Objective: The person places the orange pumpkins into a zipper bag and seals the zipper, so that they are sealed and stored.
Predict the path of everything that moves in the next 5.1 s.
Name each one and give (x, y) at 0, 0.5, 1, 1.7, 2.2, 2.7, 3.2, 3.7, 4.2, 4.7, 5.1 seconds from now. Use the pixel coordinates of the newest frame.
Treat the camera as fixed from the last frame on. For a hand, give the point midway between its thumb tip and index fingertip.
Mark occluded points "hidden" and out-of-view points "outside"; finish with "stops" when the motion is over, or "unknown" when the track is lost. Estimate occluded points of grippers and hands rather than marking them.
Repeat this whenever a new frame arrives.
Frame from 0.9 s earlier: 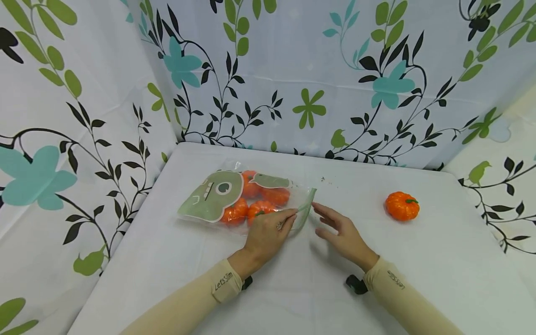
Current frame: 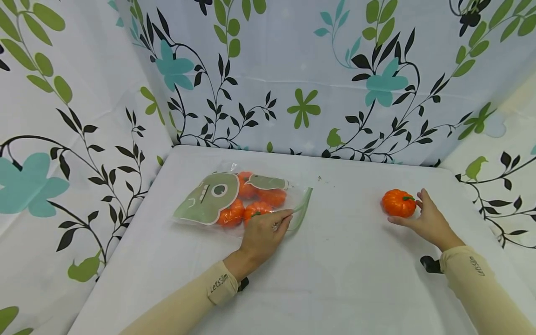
small orange pumpkin: (398, 204) (398, 204) (391, 206) (312, 220) (290, 214) (284, 212) (283, 204) stops
left hand: (288, 215) (288, 216) (289, 216) (289, 216) (289, 215) (289, 215) (290, 218) (289, 217) (290, 216) (290, 219) (293, 225)
right hand: (401, 201) (399, 203) (392, 206) (311, 218) (288, 217) (283, 222) (287, 210) (290, 206) (297, 215) (292, 215) (302, 214)

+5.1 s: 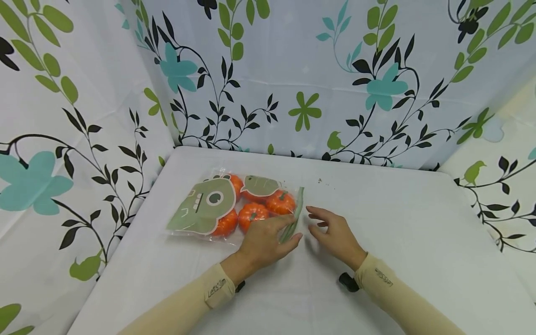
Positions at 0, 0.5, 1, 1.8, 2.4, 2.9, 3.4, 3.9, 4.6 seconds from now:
clear zipper bag with green monster print: (235, 205) (235, 205) (235, 205) (235, 205) (236, 206) (236, 207) (237, 209) (237, 210) (246, 218)
left hand: (294, 226) (291, 228) (278, 256) (278, 244) (280, 241) (279, 241) (280, 242) (279, 243) (289, 251)
right hand: (303, 215) (307, 215) (296, 235) (279, 239) (280, 237) (286, 227) (293, 215) (295, 204) (309, 194)

